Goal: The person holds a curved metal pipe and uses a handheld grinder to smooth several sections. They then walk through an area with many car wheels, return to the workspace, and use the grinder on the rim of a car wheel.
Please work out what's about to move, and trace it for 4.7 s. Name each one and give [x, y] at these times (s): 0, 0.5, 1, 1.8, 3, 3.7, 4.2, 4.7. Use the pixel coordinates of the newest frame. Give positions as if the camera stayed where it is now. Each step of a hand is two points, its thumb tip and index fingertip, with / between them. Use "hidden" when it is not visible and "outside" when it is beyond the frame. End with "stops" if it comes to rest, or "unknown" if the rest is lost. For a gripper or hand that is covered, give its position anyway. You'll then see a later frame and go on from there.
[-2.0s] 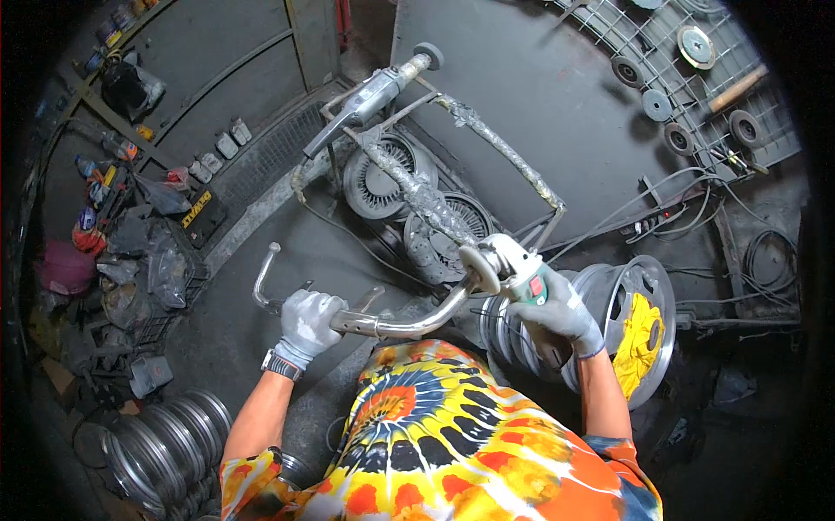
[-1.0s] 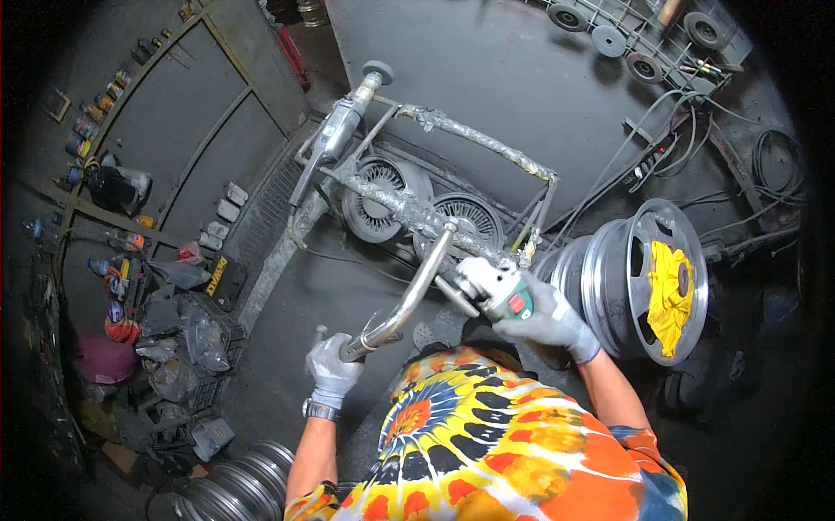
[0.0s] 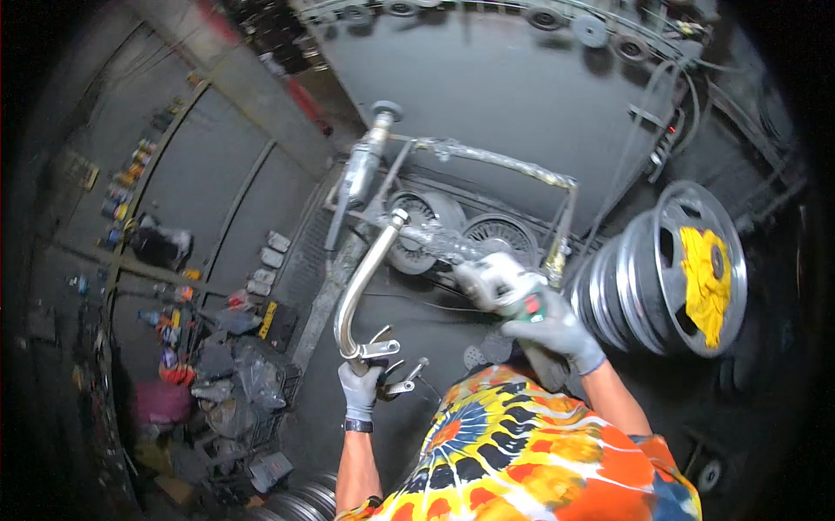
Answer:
curved chrome pipe with brackets: [352, 354] [310, 367] [344, 375] [345, 379] [375, 357] [407, 334] [409, 333] [387, 358]
green angle grinder: [522, 303] [562, 312] [573, 332] [592, 332] [719, 175] [708, 101] [734, 86] [736, 114]
left hand: [379, 365]/[378, 358] [321, 349]/[322, 358] [334, 359]/[342, 372] [327, 367]/[336, 381] [349, 355]/[360, 368] [371, 343]/[386, 354] [353, 352]/[365, 352] [354, 358]/[366, 358]
right hand: [511, 328]/[516, 298] [622, 264]/[586, 276] [629, 286]/[603, 272] [635, 311]/[611, 292] [725, 242]/[704, 202] [716, 175]/[706, 151] [726, 150]/[740, 149] [727, 140]/[737, 137]

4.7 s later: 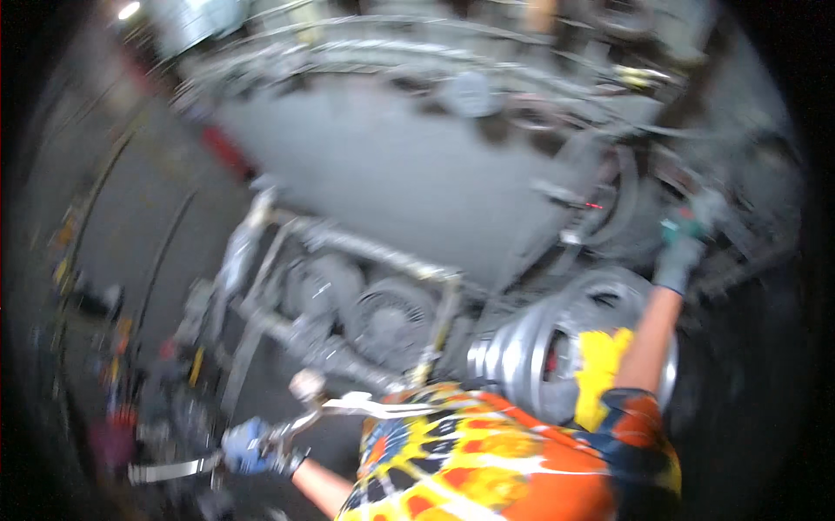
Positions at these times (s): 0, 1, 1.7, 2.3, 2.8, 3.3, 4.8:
curved chrome pipe with brackets: [258, 445] [267, 470] [269, 488] [215, 510] outside [185, 509] [141, 308]
green angle grinder: [686, 224] [680, 226] [657, 237] [657, 237] [657, 237] hidden hidden
left hand: [232, 444]/[240, 446] [245, 483]/[257, 482] [245, 503]/[259, 500] [207, 514]/[220, 513] outside [179, 500]/[179, 501] [142, 311]/[139, 306]
right hand: [673, 210]/[688, 204] [662, 208]/[672, 198] [674, 216]/[677, 215] [289, 468]/[271, 439] [250, 446]/[245, 435] [264, 422]/[265, 418] [134, 300]/[137, 307]

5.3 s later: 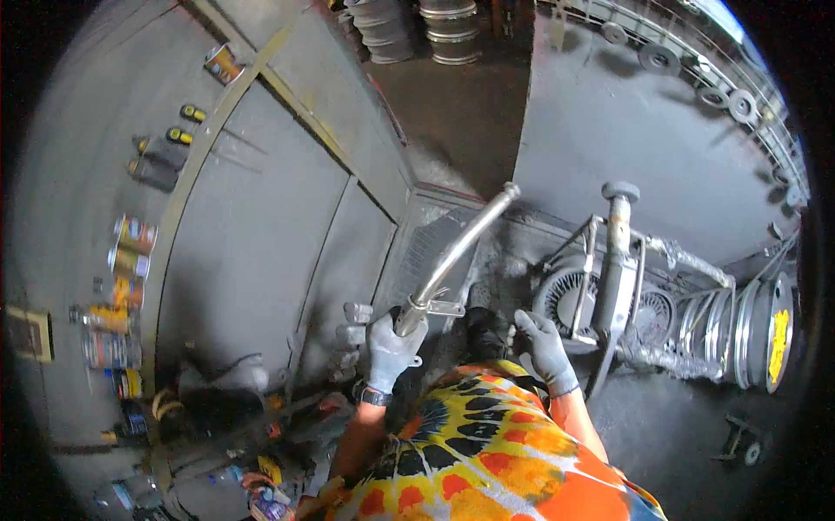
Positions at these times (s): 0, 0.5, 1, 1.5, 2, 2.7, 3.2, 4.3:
curved chrome pipe with brackets: [415, 310] [376, 164] [419, 63] [453, 32] [455, 23] outside outside [261, 26]
left hand: [422, 321]/[412, 320] [393, 165]/[388, 168] [434, 62]/[431, 74] [458, 28]/[455, 39] [430, 23]/[424, 26] [387, 86]/[387, 96] [358, 94]/[360, 100] [301, 79]/[303, 84]
right hand: [519, 313]/[509, 325] [497, 211]/[488, 211] [437, 128]/[452, 100] [445, 75]/[460, 69] [448, 33]/[448, 36] outside/[406, 1] outside [262, 30]/[261, 32]

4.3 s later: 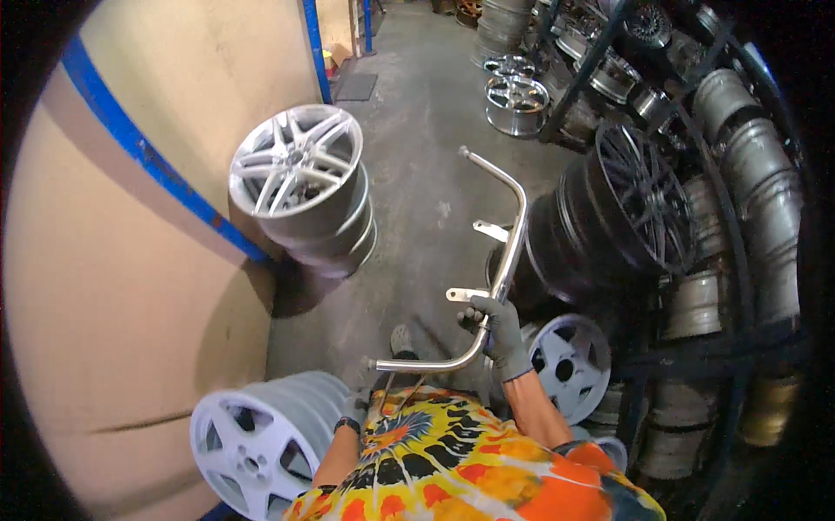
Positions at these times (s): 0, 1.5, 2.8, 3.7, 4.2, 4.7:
curved chrome pipe with brackets: [504, 276] [459, 39] [406, 36] [378, 51] [387, 164] [356, 385]
left hand: [370, 395]/[367, 394] [442, 24]/[444, 18] [397, 26]/[380, 23] [374, 50]/[368, 55] [431, 181]/[416, 197] [515, 350]/[504, 358]
right hand: [477, 296]/[469, 293] [455, 51]/[456, 51] [428, 46]/[421, 48] [418, 66]/[409, 67] [431, 149]/[424, 161] [379, 355]/[391, 358]

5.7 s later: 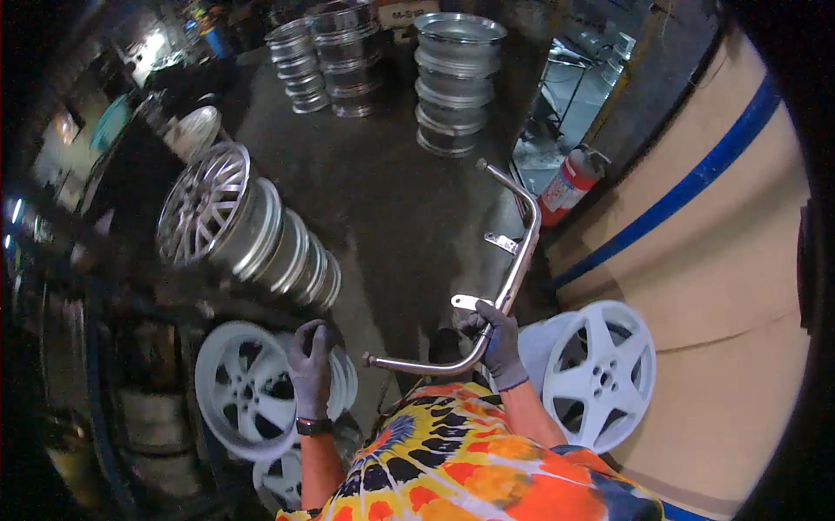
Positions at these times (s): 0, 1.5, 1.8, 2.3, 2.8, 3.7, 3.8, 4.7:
curved chrome pipe with brackets: [514, 276] [600, 96] [623, 93] [631, 92] [624, 76] [605, 64] [603, 63] [550, 48]
left hand: [320, 330]/[323, 325] [515, 89]/[514, 92] [566, 86]/[569, 89] [589, 83]/[588, 86] [584, 58]/[582, 58] [600, 65]/[592, 61] [598, 64]/[591, 61] [567, 63]/[567, 66]
right hand: [482, 303]/[482, 312] [574, 94]/[576, 99] [600, 92]/[604, 94] [616, 94]/[621, 96] [624, 83]/[627, 84] [619, 68]/[616, 67] [615, 65]/[612, 63] [545, 37]/[541, 38]

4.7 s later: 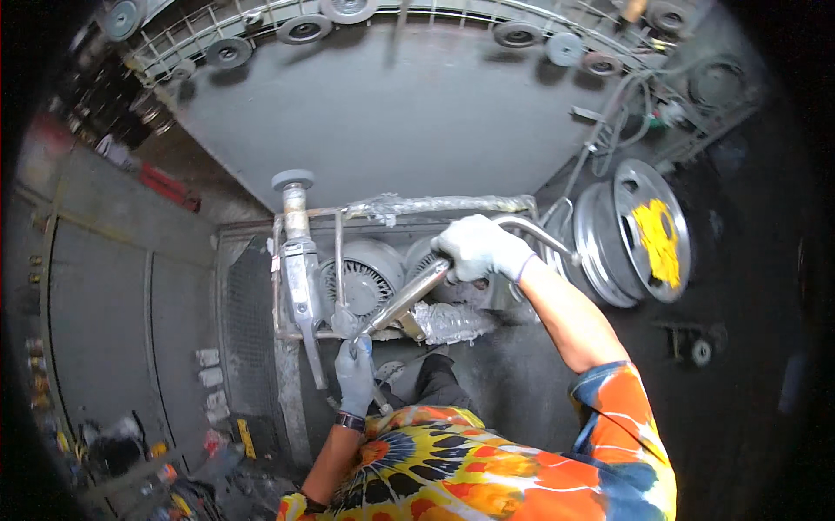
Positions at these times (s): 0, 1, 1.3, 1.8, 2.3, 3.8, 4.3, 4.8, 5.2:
curved chrome pipe with brackets: [412, 292] [410, 289] [413, 285] [409, 275] [402, 268] [379, 281] stops
green angle grinder: [661, 117] [661, 117] [661, 117] [661, 117] [661, 117] [661, 117] [661, 117] [653, 120] [691, 122]
left hand: [362, 337]/[370, 343] [386, 328]/[403, 341] [387, 324]/[404, 338] [382, 320]/[400, 334] [377, 325]/[389, 334] [402, 398]/[379, 410] [453, 401]/[441, 409] [465, 382]/[459, 384] [566, 283]/[555, 278]
right hand: [457, 278]/[451, 262] [441, 290]/[443, 287] [423, 292]/[423, 293] [429, 302]/[434, 294] [548, 380]/[547, 378] [637, 148]/[640, 143] [636, 134]/[645, 133] [628, 111]/[632, 109] [673, 112]/[671, 110]

